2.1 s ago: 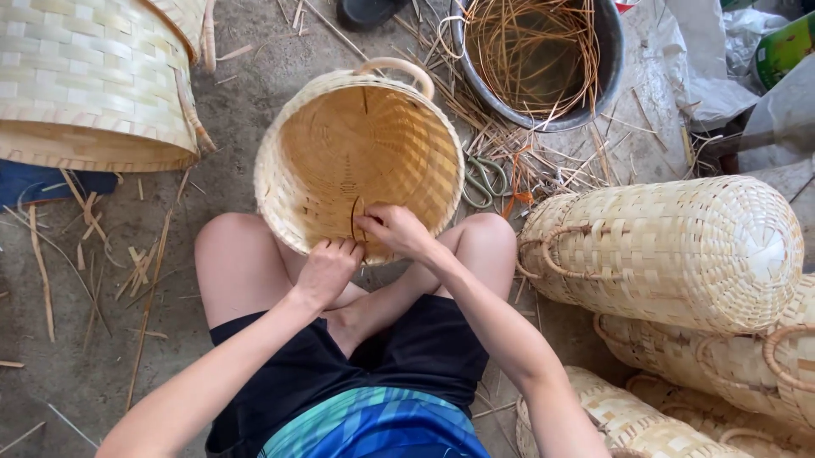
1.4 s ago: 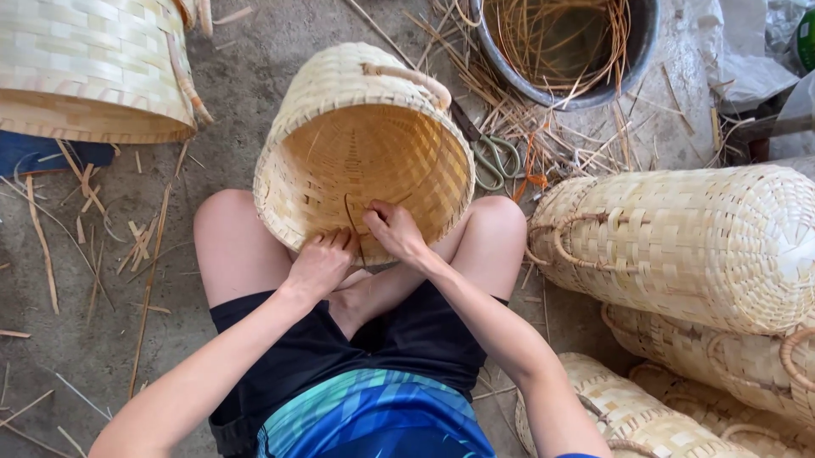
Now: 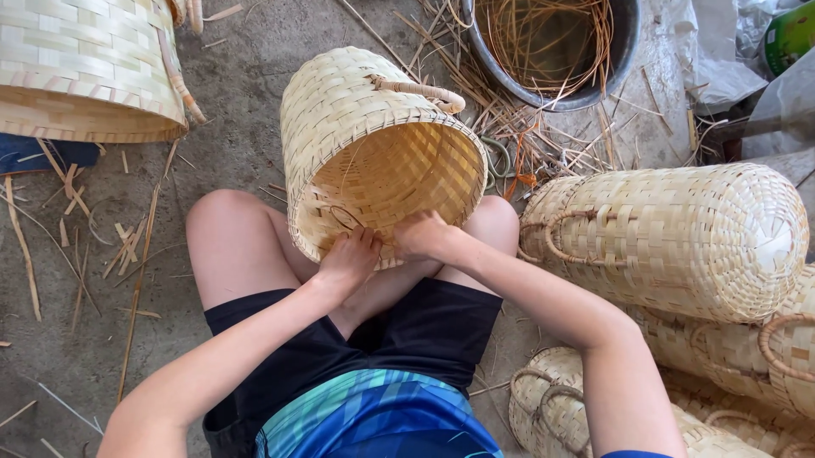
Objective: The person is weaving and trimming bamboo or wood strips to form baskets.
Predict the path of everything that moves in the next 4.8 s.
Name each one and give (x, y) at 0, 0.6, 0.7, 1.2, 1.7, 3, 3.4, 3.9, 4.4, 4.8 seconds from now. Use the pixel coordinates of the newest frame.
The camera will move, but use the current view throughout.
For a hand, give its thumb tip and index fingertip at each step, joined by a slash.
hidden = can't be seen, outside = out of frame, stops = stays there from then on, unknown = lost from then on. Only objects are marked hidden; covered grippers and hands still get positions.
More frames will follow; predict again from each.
small woven bamboo basket with handles: (376, 159) (388, 163) (387, 159) (368, 141) (334, 115) (341, 105) (342, 61) (358, 177) (383, 214) (381, 196)
green-handled scissors: (492, 153) (492, 153) (492, 153) (492, 153) (474, 151) (456, 194) (536, 168) (490, 170) (498, 174) (508, 178)
thin rattan strip: (344, 216) (385, 265) (402, 294) (391, 276) (400, 118) (381, 94) (356, 81) (319, 17) (497, 21) (502, 118)
left hand: (369, 257)/(372, 235) (356, 260)/(367, 234) (358, 257)/(368, 232) (374, 257)/(376, 222) (373, 212)/(370, 203) (374, 184)/(365, 186) (351, 158)/(342, 165) (337, 78)/(339, 95) (416, 154)/(390, 160) (397, 116)/(389, 120)
right hand: (397, 253)/(409, 253) (404, 298)/(416, 298) (396, 291)/(407, 286) (406, 343)/(411, 339) (481, 180)/(490, 163) (507, 196)/(503, 177) (532, 189)/(553, 186) (503, 180)/(514, 173) (384, 133)/(411, 127) (534, 134)/(524, 159)

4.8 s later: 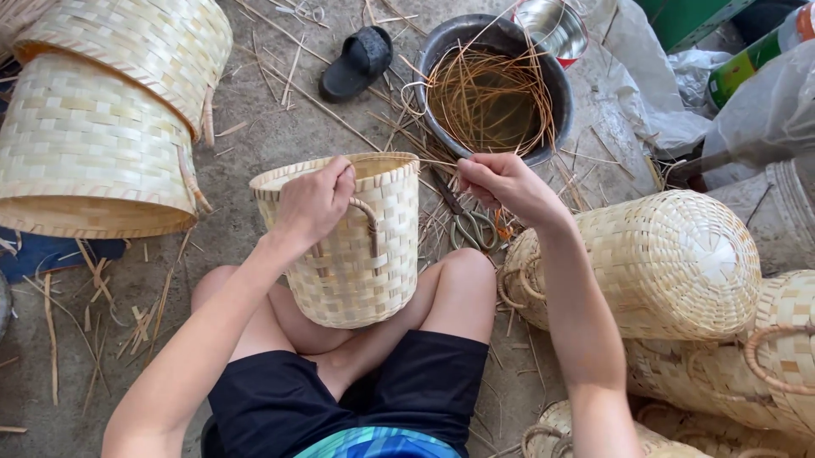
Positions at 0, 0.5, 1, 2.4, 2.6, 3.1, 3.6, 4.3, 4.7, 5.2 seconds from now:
small woven bamboo basket with handles: (346, 239) (327, 230) (353, 223) (366, 225) (363, 225) (361, 242) (360, 233) (354, 230) (355, 231) (348, 223)
thin rattan strip: (434, 162) (503, 120) (401, 190) (381, 152) (377, 185) (389, 219) (363, 234) (357, 229) (358, 226) (284, 257)
left hand: (349, 172)/(347, 178) (302, 187)/(308, 208) (289, 193)/(310, 202) (327, 235)/(344, 221) (322, 239)/(341, 225) (310, 234)/(341, 223) (315, 235)/(328, 230) (316, 232)/(338, 235) (316, 231)/(339, 231) (303, 247)/(337, 239)
right hand: (461, 169)/(462, 192) (483, 191)/(467, 186) (384, 203)/(383, 200) (375, 268)/(379, 253) (380, 297)/(378, 285) (418, 203)/(394, 202) (361, 254)/(364, 252) (358, 233)/(368, 241) stops

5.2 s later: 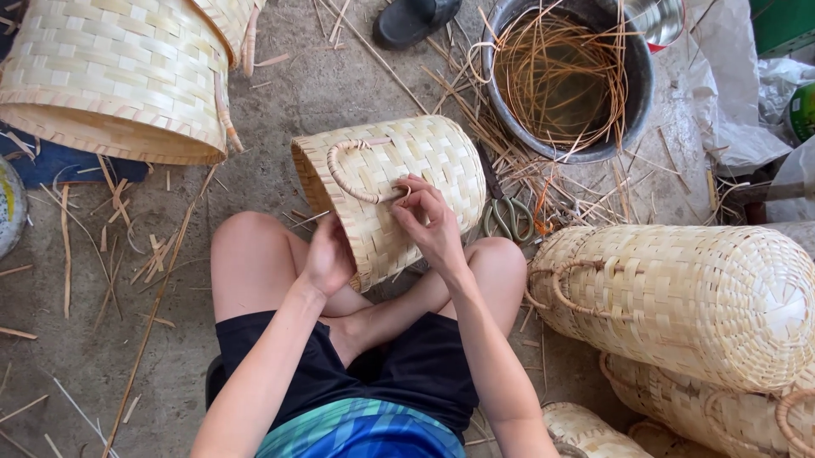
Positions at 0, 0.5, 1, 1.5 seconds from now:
thin rattan strip: (315, 218) (313, 223) (396, 202) (304, 179)
left hand: (335, 210)/(371, 206) (376, 226)/(379, 209) (363, 214)/(376, 203) (368, 206)/(382, 196)
right hand: (395, 213)/(403, 213) (394, 217)/(402, 215) (394, 213)/(402, 211) (372, 317)/(365, 311)

